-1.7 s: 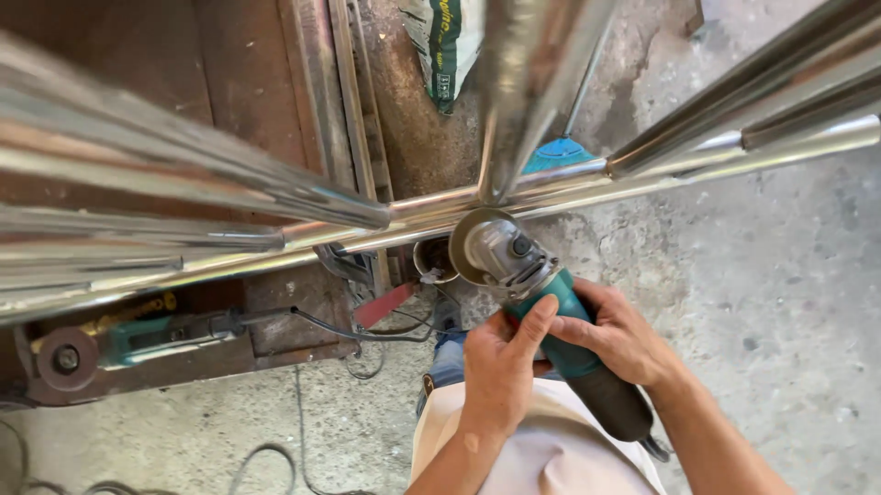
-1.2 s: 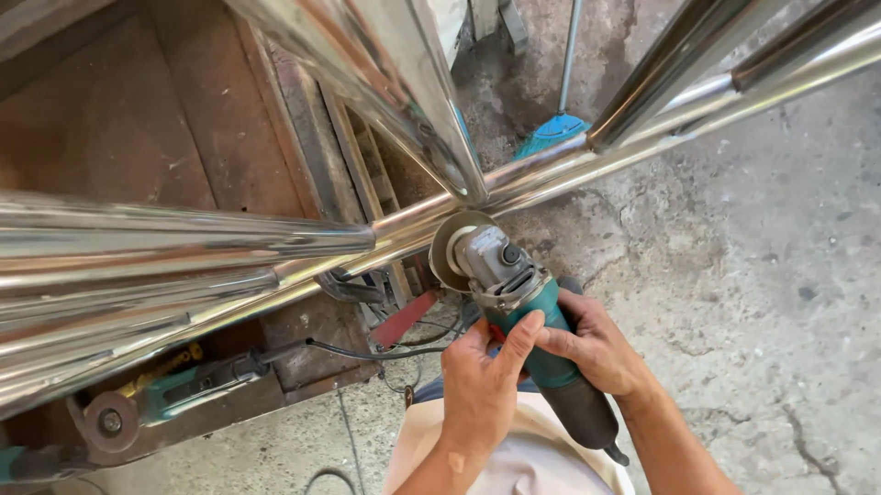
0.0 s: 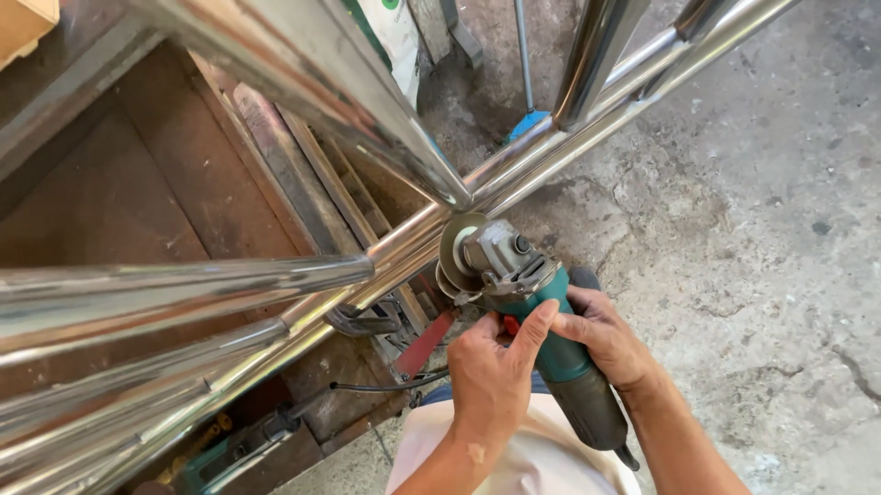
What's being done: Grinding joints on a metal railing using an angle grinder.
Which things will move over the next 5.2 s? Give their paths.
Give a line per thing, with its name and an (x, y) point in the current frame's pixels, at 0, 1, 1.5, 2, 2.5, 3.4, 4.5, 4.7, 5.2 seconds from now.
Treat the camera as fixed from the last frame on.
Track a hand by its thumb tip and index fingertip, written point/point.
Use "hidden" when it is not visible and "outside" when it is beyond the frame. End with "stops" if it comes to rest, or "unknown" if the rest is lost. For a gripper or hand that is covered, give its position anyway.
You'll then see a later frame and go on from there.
teal and black angle grinder: (540, 323) (555, 315) (549, 324) (551, 326) (572, 322) (570, 305) stops
left hand: (549, 313)/(531, 340) (524, 310)/(545, 313) (514, 319)/(541, 318) (514, 320)/(547, 316) (527, 328)/(565, 320) (531, 317)/(571, 314) (534, 315)/(570, 303) (542, 316)/(577, 309) (530, 320)/(570, 309)
right hand: (551, 322)/(530, 308) (544, 333)/(545, 296) (535, 340)/(546, 315) (538, 346)/(544, 308) (557, 347)/(559, 308) (562, 318)/(567, 303) (567, 320)/(561, 298) (574, 320)/(574, 297) (563, 325)/(564, 299)

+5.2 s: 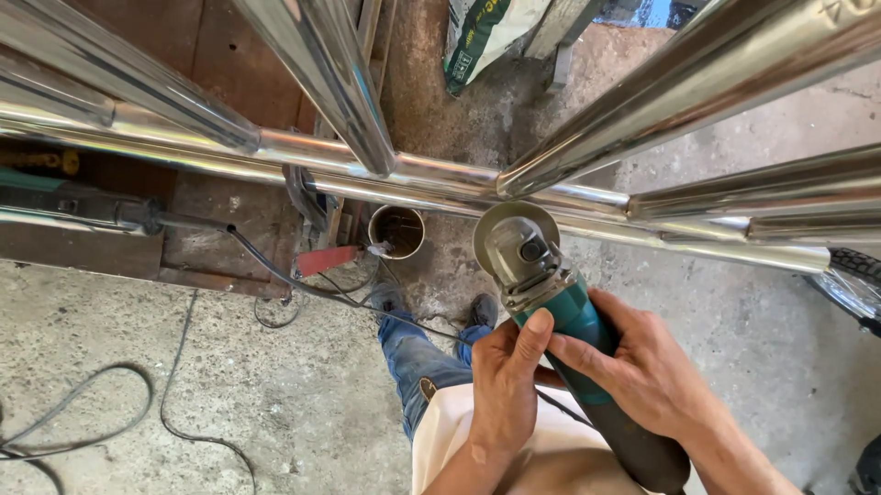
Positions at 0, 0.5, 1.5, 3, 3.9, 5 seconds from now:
teal and black angle grinder: (574, 336) (567, 331) (550, 317) (574, 316) (580, 312) (597, 275)
left hand: (539, 319)/(558, 338) (520, 317)/(552, 335) (549, 308)/(542, 327) (529, 296)/(558, 313) (542, 291)/(566, 308) (597, 325)/(586, 311)
right hand: (555, 345)/(558, 327) (544, 347)/(553, 308) (546, 327)/(537, 306) (550, 327)/(562, 295) (560, 323)/(568, 295) (574, 304)/(610, 255)

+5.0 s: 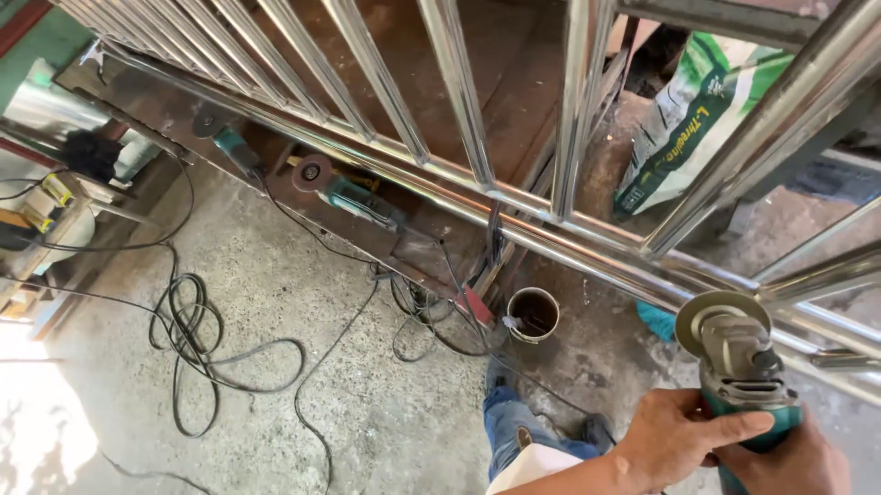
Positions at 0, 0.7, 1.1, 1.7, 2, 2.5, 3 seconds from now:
teal and black angle grinder: (753, 410) (719, 473) outside outside outside outside outside
left hand: (755, 423)/(742, 426) (709, 484)/(711, 486) outside outside outside outside outside
right hand: (721, 452)/(767, 411) outside/(702, 458) outside/(721, 484) outside outside outside outside

